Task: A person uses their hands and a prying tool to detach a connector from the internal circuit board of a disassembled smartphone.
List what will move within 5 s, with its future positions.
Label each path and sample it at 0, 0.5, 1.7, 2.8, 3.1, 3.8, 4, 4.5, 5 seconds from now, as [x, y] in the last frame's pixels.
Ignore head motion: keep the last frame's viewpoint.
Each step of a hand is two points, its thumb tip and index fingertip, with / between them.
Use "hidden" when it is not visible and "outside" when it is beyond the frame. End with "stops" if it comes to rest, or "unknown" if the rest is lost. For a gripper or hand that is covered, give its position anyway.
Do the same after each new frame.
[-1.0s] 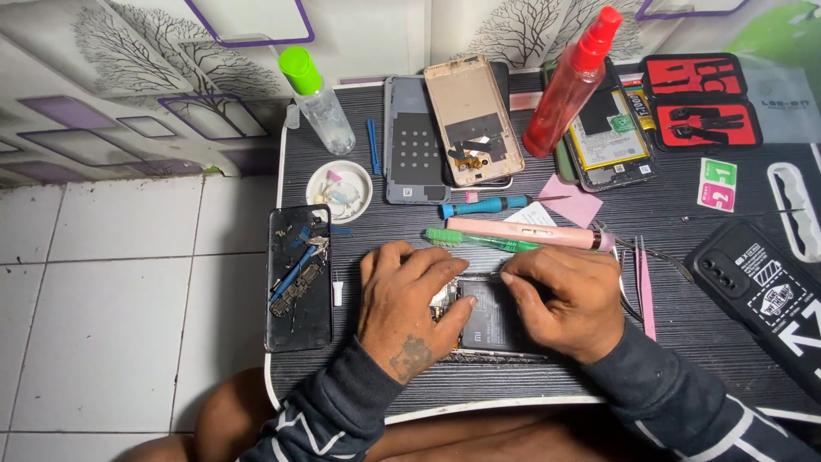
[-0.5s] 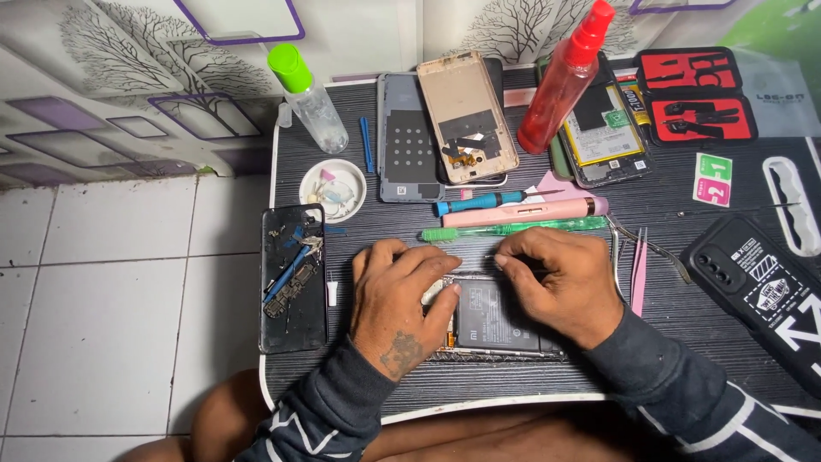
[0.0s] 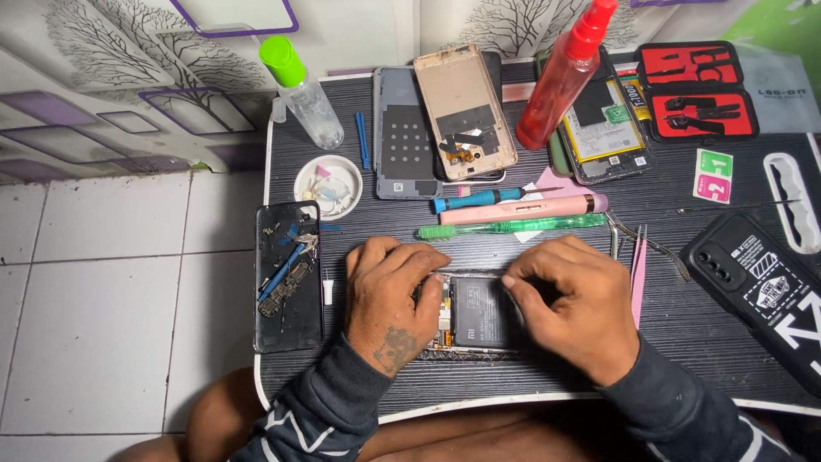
left hand: [435, 279]/[449, 264] [432, 275]/[444, 267] [443, 274]/[441, 279] [430, 273]/[434, 268] stops
right hand: [508, 273]/[514, 285] [466, 271]/[475, 271] [464, 269]/[471, 273] [460, 274]/[468, 276] [457, 275]/[463, 277] [456, 274]/[466, 280] [456, 274]/[465, 281] [462, 277]/[468, 275] [473, 278]/[469, 268]

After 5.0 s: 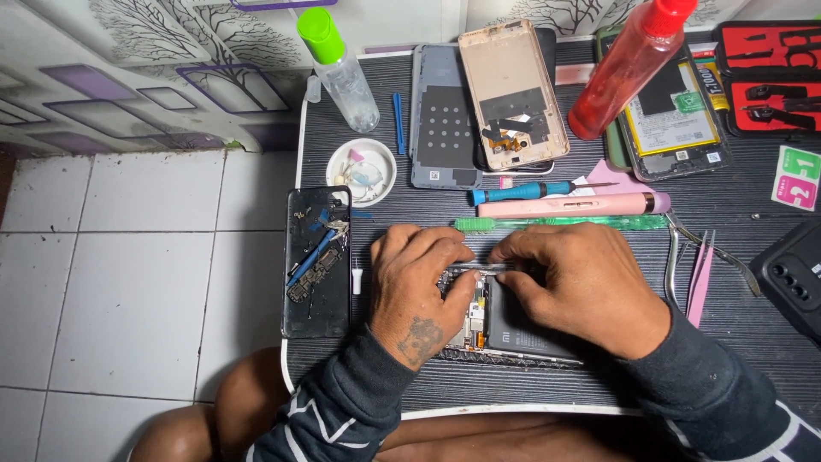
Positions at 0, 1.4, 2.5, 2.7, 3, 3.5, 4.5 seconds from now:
left hand: [471, 274]/[469, 263] [471, 275]/[469, 264] [472, 274]/[469, 266] [469, 273]/[468, 268] [465, 271]/[470, 268] [465, 293]/[469, 280] [466, 294]/[470, 274]
right hand: [512, 277]/[508, 266] [513, 272]/[511, 273] [509, 268]/[515, 273] [510, 266]/[514, 275] [512, 266]/[515, 273] [510, 267]/[514, 274] [505, 268]/[520, 278]

